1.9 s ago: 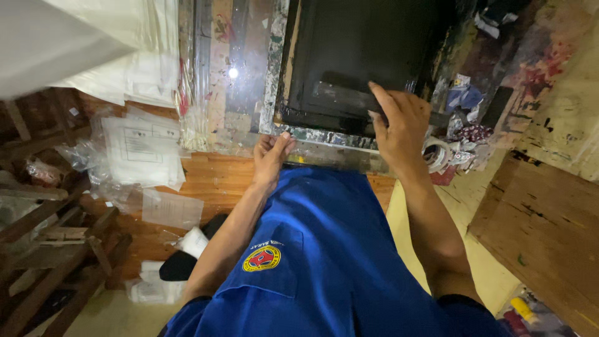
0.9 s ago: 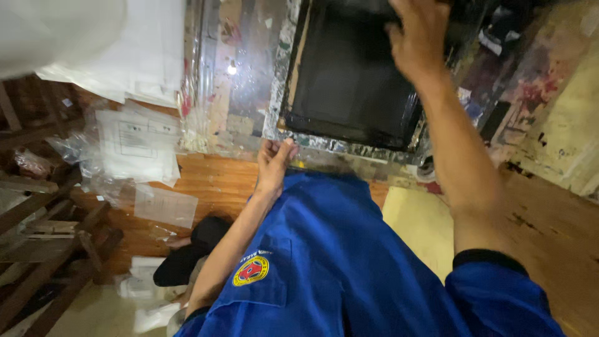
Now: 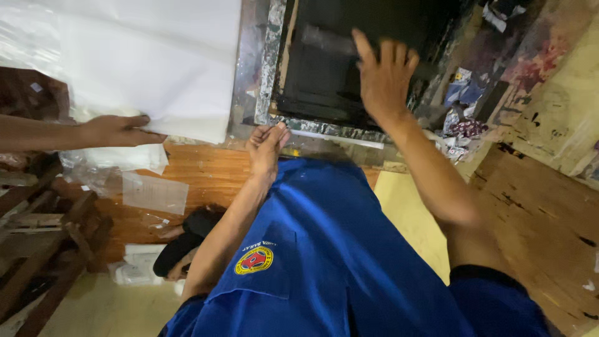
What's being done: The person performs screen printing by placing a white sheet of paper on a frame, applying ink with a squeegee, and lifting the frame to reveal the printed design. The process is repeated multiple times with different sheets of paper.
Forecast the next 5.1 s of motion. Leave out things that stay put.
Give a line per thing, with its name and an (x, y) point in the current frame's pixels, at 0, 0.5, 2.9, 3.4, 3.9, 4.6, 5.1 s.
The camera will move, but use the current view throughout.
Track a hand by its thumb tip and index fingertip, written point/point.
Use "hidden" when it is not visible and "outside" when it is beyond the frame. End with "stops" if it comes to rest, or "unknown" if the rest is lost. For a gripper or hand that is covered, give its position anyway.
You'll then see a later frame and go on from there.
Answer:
ink-stained squeegee: (367, 52) hidden hidden hidden hidden (365, 113) (363, 78)
screen printing frame with black mesh: (363, 49) (354, 49) hidden hidden (402, 72) (363, 62) (361, 56)
left hand: (281, 125)/(274, 129) (282, 133)/(272, 136) (130, 89)/(83, 91) (353, 104)/(358, 54) (359, 114)/(339, 85) (286, 133)/(284, 133) (284, 129)/(279, 132)

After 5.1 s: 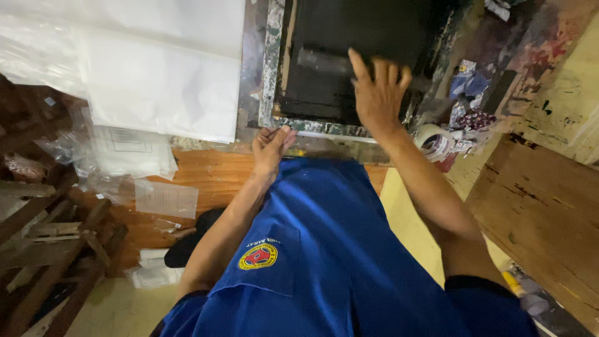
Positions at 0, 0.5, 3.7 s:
left hand: (286, 127)/(282, 130) (286, 134)/(280, 134) (319, 54)/(297, 62)
right hand: (356, 78)/(354, 49) outside unknown

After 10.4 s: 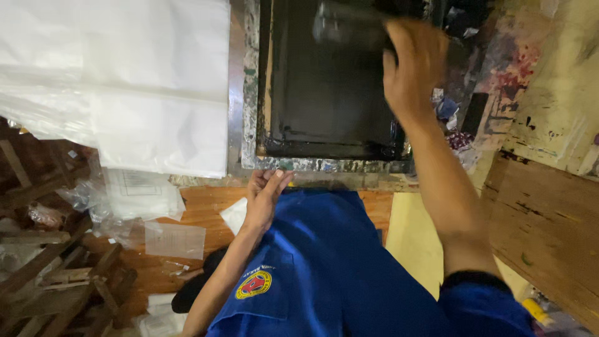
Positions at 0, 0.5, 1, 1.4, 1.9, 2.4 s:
ink-stained squeegee: (379, 30) (357, 49) (339, 65) (335, 133) (335, 81) hidden
screen printing frame with black mesh: (337, 75) (331, 73) (328, 90) (331, 96) (331, 89) (322, 94)

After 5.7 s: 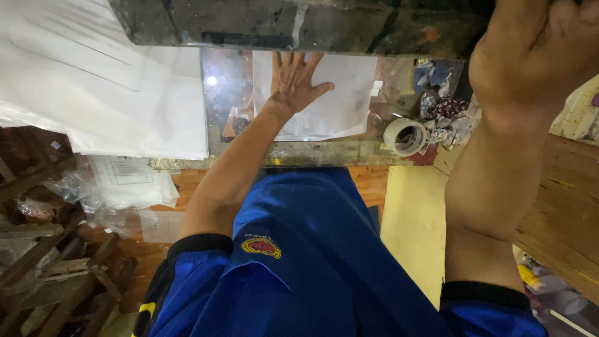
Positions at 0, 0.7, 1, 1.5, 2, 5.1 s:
ink-stained squeegee: hidden (352, 95) (321, 104) (324, 61) hidden hidden
screen printing frame with black mesh: (314, 23) (328, 55) (320, 58) (320, 51) (308, 52) hidden
white sheet: (314, 92) hidden hidden hidden hidden (199, 44)
white sheet: hidden (132, 103) (132, 103) (132, 103) (132, 103) (146, 103)
left hand: (333, 84)/(320, 52) (265, 157)/(261, 148) (266, 139)/(263, 140) (262, 137)/(259, 139) (261, 141)/(256, 143) (132, 125)/(133, 130)
right hand: outside/(541, 35) (359, 101)/(357, 74) (317, 109)/(309, 84) (317, 72)/(307, 48) outside unknown

